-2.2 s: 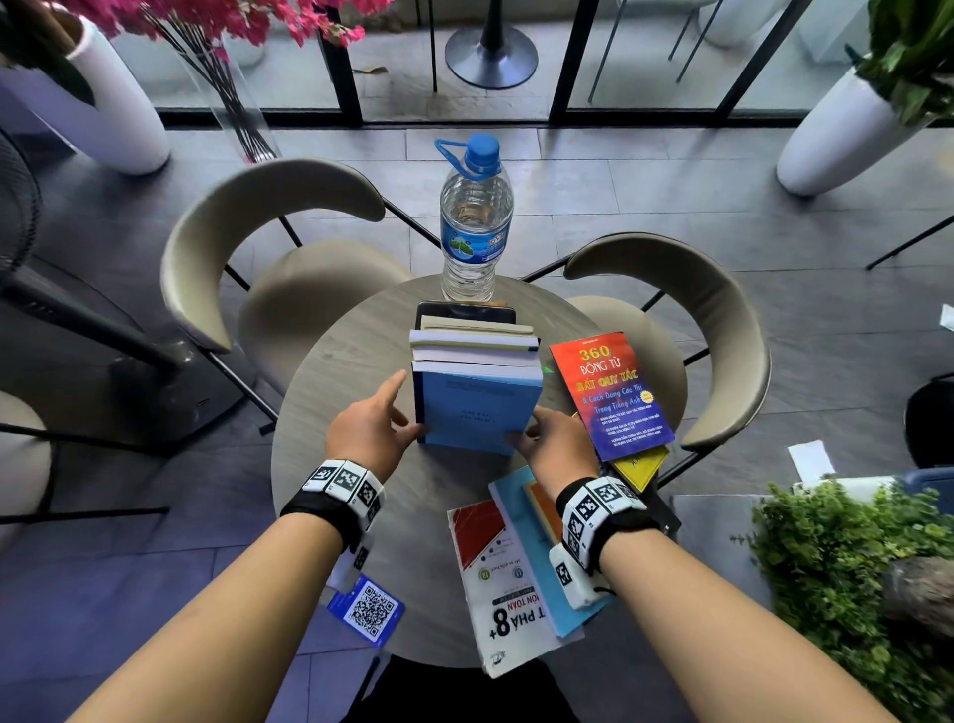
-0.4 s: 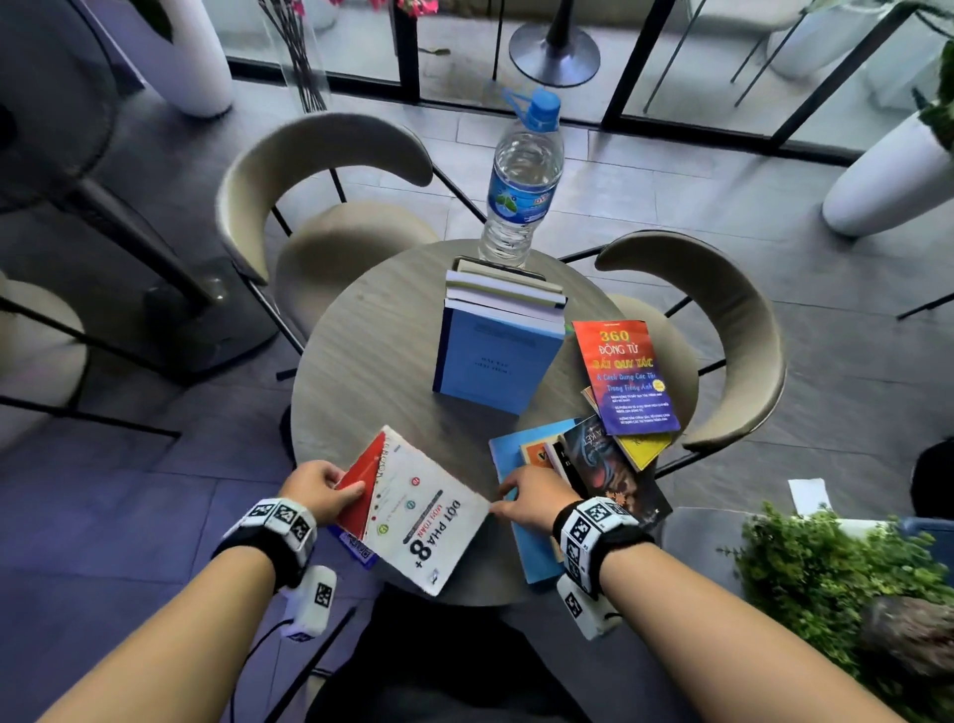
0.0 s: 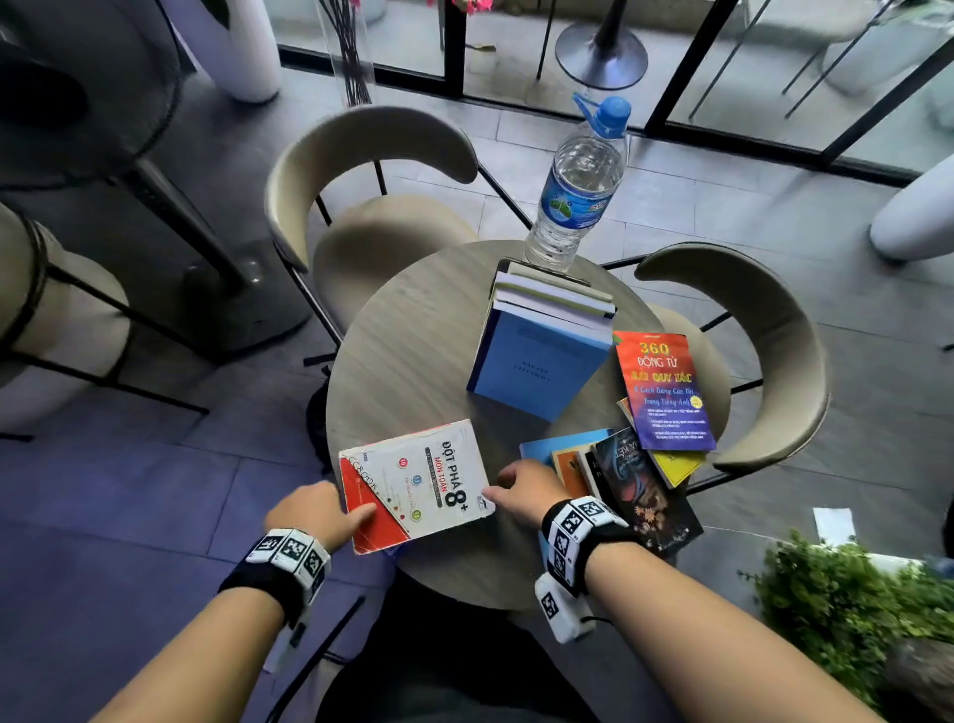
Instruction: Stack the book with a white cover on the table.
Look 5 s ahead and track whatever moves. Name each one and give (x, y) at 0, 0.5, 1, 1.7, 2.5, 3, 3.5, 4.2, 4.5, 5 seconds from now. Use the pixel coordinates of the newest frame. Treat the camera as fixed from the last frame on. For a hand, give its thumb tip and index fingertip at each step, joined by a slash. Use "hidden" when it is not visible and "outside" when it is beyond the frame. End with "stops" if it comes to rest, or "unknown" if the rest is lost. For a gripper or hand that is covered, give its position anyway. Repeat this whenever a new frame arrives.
white book with red corner: (416, 484) (429, 485) (426, 497) (466, 415) (522, 383) (527, 375) stops
left hand: (372, 504)/(334, 522) (443, 472)/(426, 420) (436, 465)/(426, 451) (423, 411)/(428, 398) (476, 383)/(485, 365) (492, 390)/(486, 276) (492, 377)/(499, 293) (497, 377)/(496, 311) (499, 378)/(501, 306) (495, 383)/(503, 308)
right hand: (484, 488)/(500, 477) (475, 493)/(492, 497) (470, 503)/(489, 494) (511, 431)/(517, 425) (573, 403)/(565, 386) (560, 395)/(579, 393) (542, 395)/(587, 340) (545, 385)/(573, 346) (544, 388)/(568, 356) (537, 391)/(569, 352)

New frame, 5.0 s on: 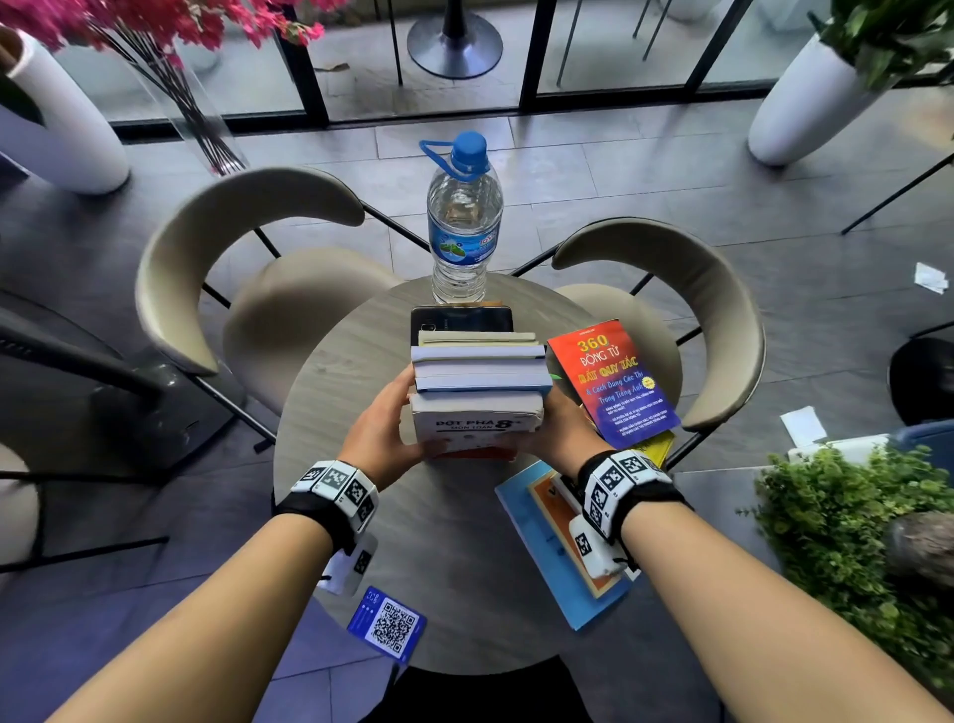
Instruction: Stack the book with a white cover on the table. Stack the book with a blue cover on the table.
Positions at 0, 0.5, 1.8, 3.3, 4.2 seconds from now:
light blue book: (549, 549) (549, 549) (547, 557) (521, 610) (415, 610)
left hand: (445, 447)/(428, 366) (441, 463)/(388, 369) (511, 504)/(491, 497) (508, 584)/(493, 506) (385, 636)/(375, 619)
right hand: (490, 442)/(510, 384) (508, 456)/(543, 368) (566, 575)/(551, 534) (537, 584)/(518, 541) (462, 568)/(484, 533)

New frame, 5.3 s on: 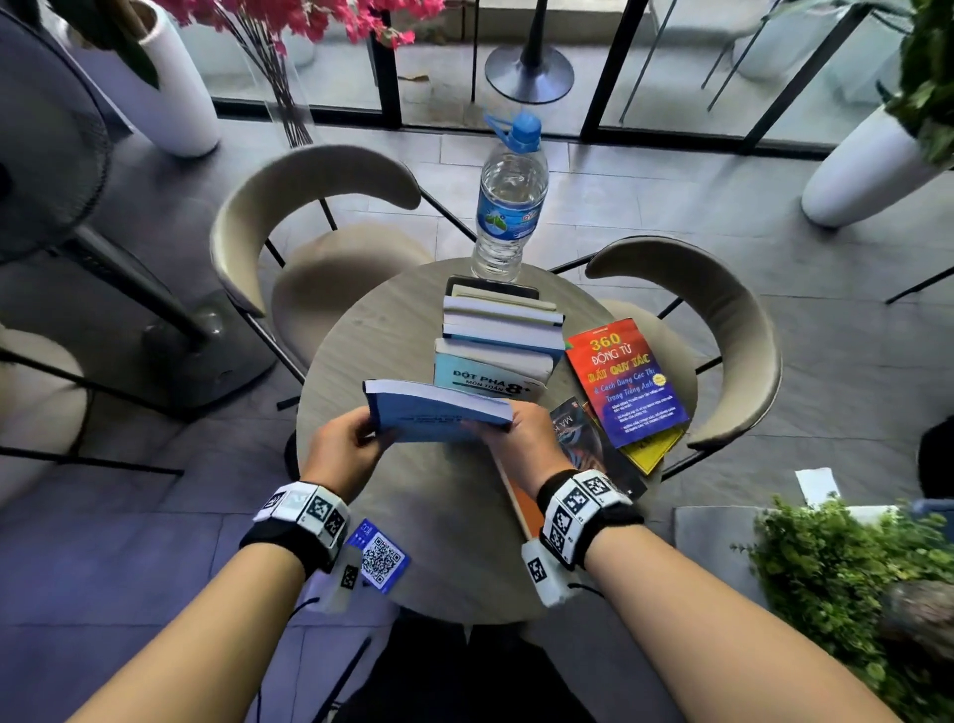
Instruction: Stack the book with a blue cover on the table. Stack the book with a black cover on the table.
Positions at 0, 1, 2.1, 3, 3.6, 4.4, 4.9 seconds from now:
light blue book: (437, 413) (481, 403) (497, 386) stops
black book with colorful illustration: (590, 449) (590, 449) (590, 449) (588, 459) (631, 463) (617, 468) (506, 457)
left hand: (394, 435)/(399, 417) (441, 417)/(440, 429) (466, 437)/(443, 448) (584, 482)/(550, 439) (597, 488)/(598, 426) (583, 485)/(589, 469) (484, 471)/(484, 450)
right hand: (466, 422)/(468, 412) (522, 426)/(522, 406) (554, 453)/(571, 439) (597, 488)/(628, 452) (645, 482)/(648, 467) (641, 486)/(640, 453) (515, 475)/(512, 461)

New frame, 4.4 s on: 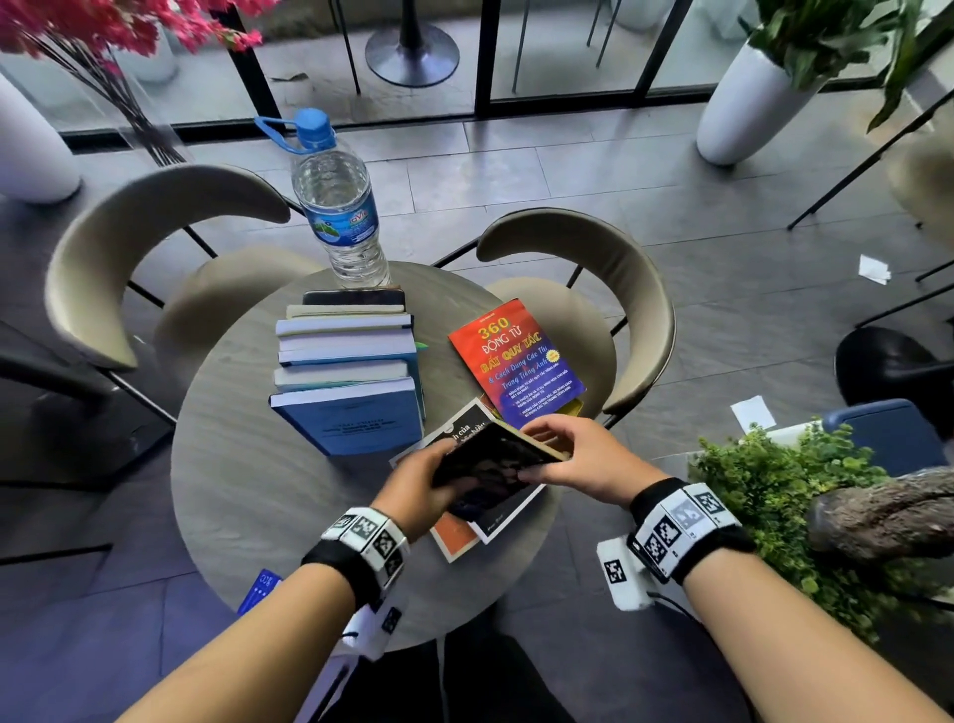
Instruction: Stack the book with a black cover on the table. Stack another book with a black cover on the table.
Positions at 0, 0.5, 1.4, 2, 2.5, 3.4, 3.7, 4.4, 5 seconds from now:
black book with colorful illustration: (492, 465) (368, 479) (342, 437) (345, 428) stops
black book with white border: (492, 504) (492, 504) (492, 504) (492, 504) (492, 472) (487, 484) (488, 486) (430, 476) (372, 458)
left hand: (474, 485)/(475, 469) (358, 497)/(359, 474) (326, 455)/(311, 454) (341, 457)/(329, 462) (423, 492)/(403, 478) (464, 499)/(453, 493) (455, 495)/(452, 468) (365, 497)/(372, 475) (287, 482)/(279, 476)
right hand: (522, 477)/(519, 442) (401, 492)/(397, 476) (383, 450)/(389, 451) (385, 448)/(396, 445) (473, 453)/(500, 435) (496, 474)/(520, 462) (495, 470)/(507, 464) (459, 505)/(465, 496) (355, 478)/(375, 473)

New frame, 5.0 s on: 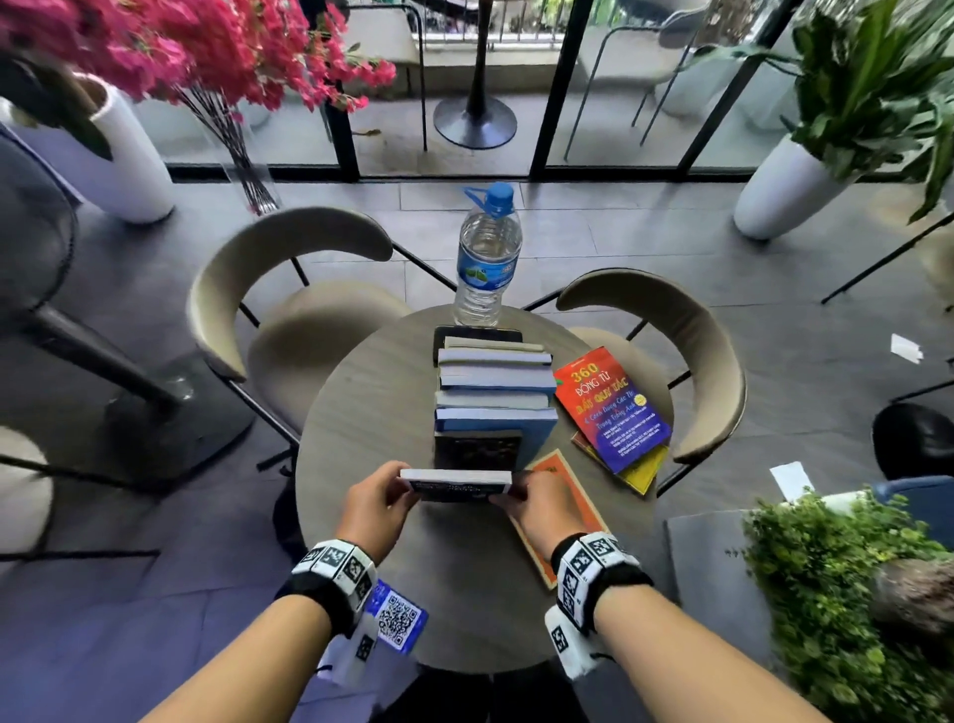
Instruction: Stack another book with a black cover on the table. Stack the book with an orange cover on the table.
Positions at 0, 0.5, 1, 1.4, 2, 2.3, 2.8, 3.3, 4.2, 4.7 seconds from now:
black book with white border: (456, 484) (469, 469) (471, 467) (458, 466) (449, 464) (468, 462) (475, 457) (476, 459) (475, 449) (475, 449)
orange book: (558, 510) (558, 510) (558, 510) (558, 510) (558, 510) (558, 510) (558, 510) (558, 510) (572, 521) (587, 548)
left hand: (417, 495)/(413, 489) (431, 480)/(428, 477) (435, 478)/(432, 471) (423, 477)/(422, 467) (413, 473)/(411, 463) (431, 474)/(430, 463) (438, 461)/(433, 448) (450, 477)/(432, 511) (546, 512)/(525, 514) (557, 535)/(542, 528)
right hand: (485, 497)/(494, 495) (503, 480)/(507, 480) (508, 478)/(508, 475) (496, 481)/(501, 481) (487, 479)/(494, 485) (505, 474)/(514, 483) (511, 467)/(519, 473) (507, 476)/(538, 501) (584, 500)/(603, 510) (595, 522)/(620, 535)

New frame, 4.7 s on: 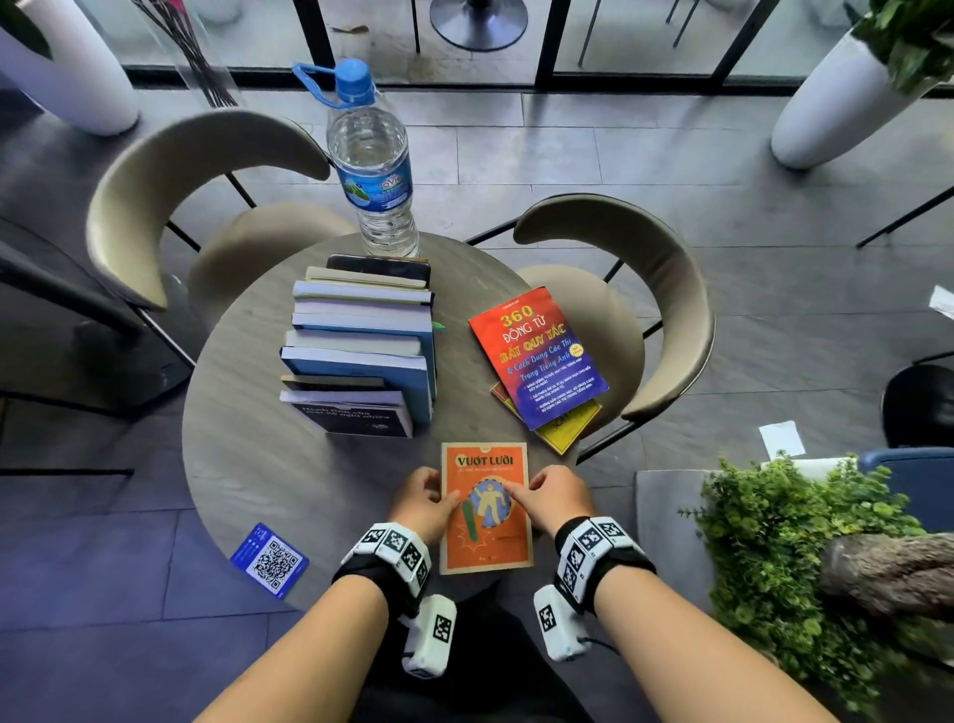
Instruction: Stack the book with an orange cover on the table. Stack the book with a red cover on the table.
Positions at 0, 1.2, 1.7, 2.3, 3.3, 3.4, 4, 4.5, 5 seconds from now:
orange book: (486, 507) (335, 434) (341, 420) (343, 422) stops
red and purple 360 book: (538, 358) (538, 358) (538, 358) (538, 358) (538, 358) (538, 358) (532, 355) (539, 363) (536, 433)
left hand: (459, 491)/(444, 482) (304, 440)/(301, 429) (308, 426)/(298, 415) (311, 431)/(297, 425) (368, 489)/(365, 476) (418, 501)/(419, 478) (528, 378)/(476, 354) (517, 369)/(507, 358) (491, 445)/(508, 423)
right hand: (500, 481)/(527, 495) (386, 434)/(396, 433) (393, 426)/(405, 425) (386, 418)/(409, 430) (439, 464)/(453, 470) (468, 459)/(487, 465) (552, 364)/(587, 338) (556, 372)/(586, 343) (557, 456)/(553, 433)

